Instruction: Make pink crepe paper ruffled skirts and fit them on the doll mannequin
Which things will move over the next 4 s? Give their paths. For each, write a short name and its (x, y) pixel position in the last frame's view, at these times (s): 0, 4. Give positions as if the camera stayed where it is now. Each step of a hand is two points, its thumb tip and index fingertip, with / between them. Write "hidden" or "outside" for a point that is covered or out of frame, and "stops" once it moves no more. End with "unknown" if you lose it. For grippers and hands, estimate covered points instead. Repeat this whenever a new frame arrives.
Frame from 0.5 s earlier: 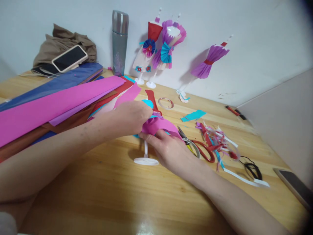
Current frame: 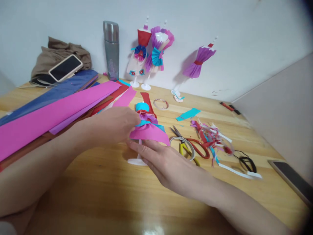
doll mannequin with teal top and tiered ruffled paper skirt: (146, 125) (155, 99)
left hand: (130, 130)/(128, 136) (139, 116)/(139, 112)
right hand: (150, 157)/(126, 141) (140, 139)/(143, 126)

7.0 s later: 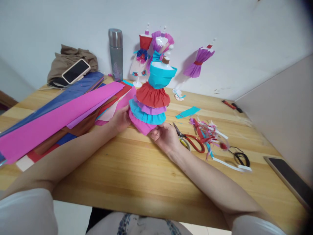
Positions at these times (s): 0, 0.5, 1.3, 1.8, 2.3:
right hand: (156, 122)/(160, 124) (157, 123)/(161, 127) (159, 118)/(157, 120) (157, 118)/(158, 119) (159, 116)/(159, 113)

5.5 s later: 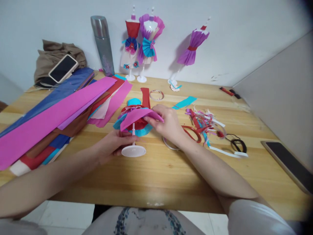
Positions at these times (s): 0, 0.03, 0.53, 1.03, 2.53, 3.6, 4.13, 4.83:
left hand: (141, 137)/(137, 144) (141, 137)/(137, 144) (122, 131)/(120, 145) (140, 128)/(135, 136) (142, 128)/(138, 136) (136, 130)/(142, 132) (138, 130)/(146, 129) unknown
right hand: (145, 117)/(151, 121) (145, 117)/(150, 121) (140, 127)/(142, 130) (143, 141)/(141, 140) (144, 115)/(142, 120) (147, 113)/(146, 117) (150, 116)/(147, 114) (151, 133)/(144, 123)

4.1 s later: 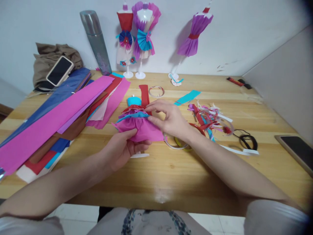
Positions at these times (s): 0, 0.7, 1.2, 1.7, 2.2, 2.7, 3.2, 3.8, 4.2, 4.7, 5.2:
right hand: (148, 116)/(145, 114) (150, 134)/(142, 123) (151, 128)/(144, 120) (148, 127)/(144, 124) (148, 130)/(142, 125) (147, 129)/(143, 126) (145, 127)/(144, 126) (147, 124)/(147, 127) (146, 123)/(146, 123) (146, 127)/(145, 125) (148, 128)/(147, 129)

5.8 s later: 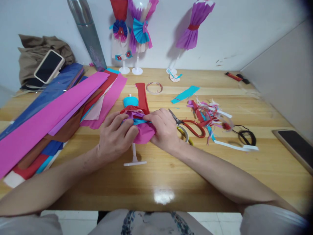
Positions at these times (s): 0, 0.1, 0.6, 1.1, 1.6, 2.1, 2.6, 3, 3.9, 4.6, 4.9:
doll mannequin with teal top and tiered ruffled paper skirt: (136, 119) (136, 119) (136, 119) (136, 118) (136, 118) (135, 119) (136, 119) (135, 119) (133, 120) (128, 123) (128, 124)
left hand: (133, 125)/(136, 132) (133, 124)/(139, 126) (133, 123)/(137, 124) (134, 125)/(138, 125) (136, 127)/(139, 124) (136, 136)/(142, 134) (135, 138)/(141, 135) (135, 140)/(138, 139) (134, 143)/(138, 140) (124, 137)/(127, 140) (124, 134)/(129, 133)
right hand: (145, 122)/(143, 121) (144, 121)/(142, 121) (144, 122)/(142, 121) (144, 122)/(144, 121) (143, 123)/(142, 123) (146, 124)/(142, 119) (151, 125)/(147, 123) (149, 128)/(151, 130) (146, 138)/(149, 126) (140, 129)/(136, 127) (132, 123)/(134, 124)

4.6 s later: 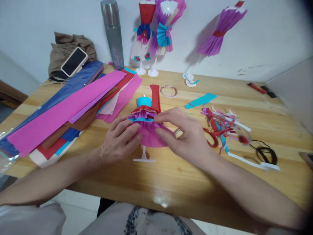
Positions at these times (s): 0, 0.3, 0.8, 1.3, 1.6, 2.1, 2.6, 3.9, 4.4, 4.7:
left hand: (138, 133)/(140, 137) (138, 130)/(143, 130) (139, 130)/(141, 130) (138, 131)/(141, 131) (137, 132)/(142, 133) (139, 130)/(143, 131) (143, 146)/(146, 128) (139, 129)/(142, 131) (139, 131)/(142, 132) (138, 136)/(143, 135)
right hand: (155, 128)/(151, 125) (145, 121)/(147, 123) (146, 124)/(145, 123) (150, 118)/(150, 123) (151, 116)/(150, 122) (151, 117)/(151, 122) (151, 122)/(150, 128) (147, 131)/(144, 129) (147, 130)/(145, 132) (155, 123)/(153, 127)

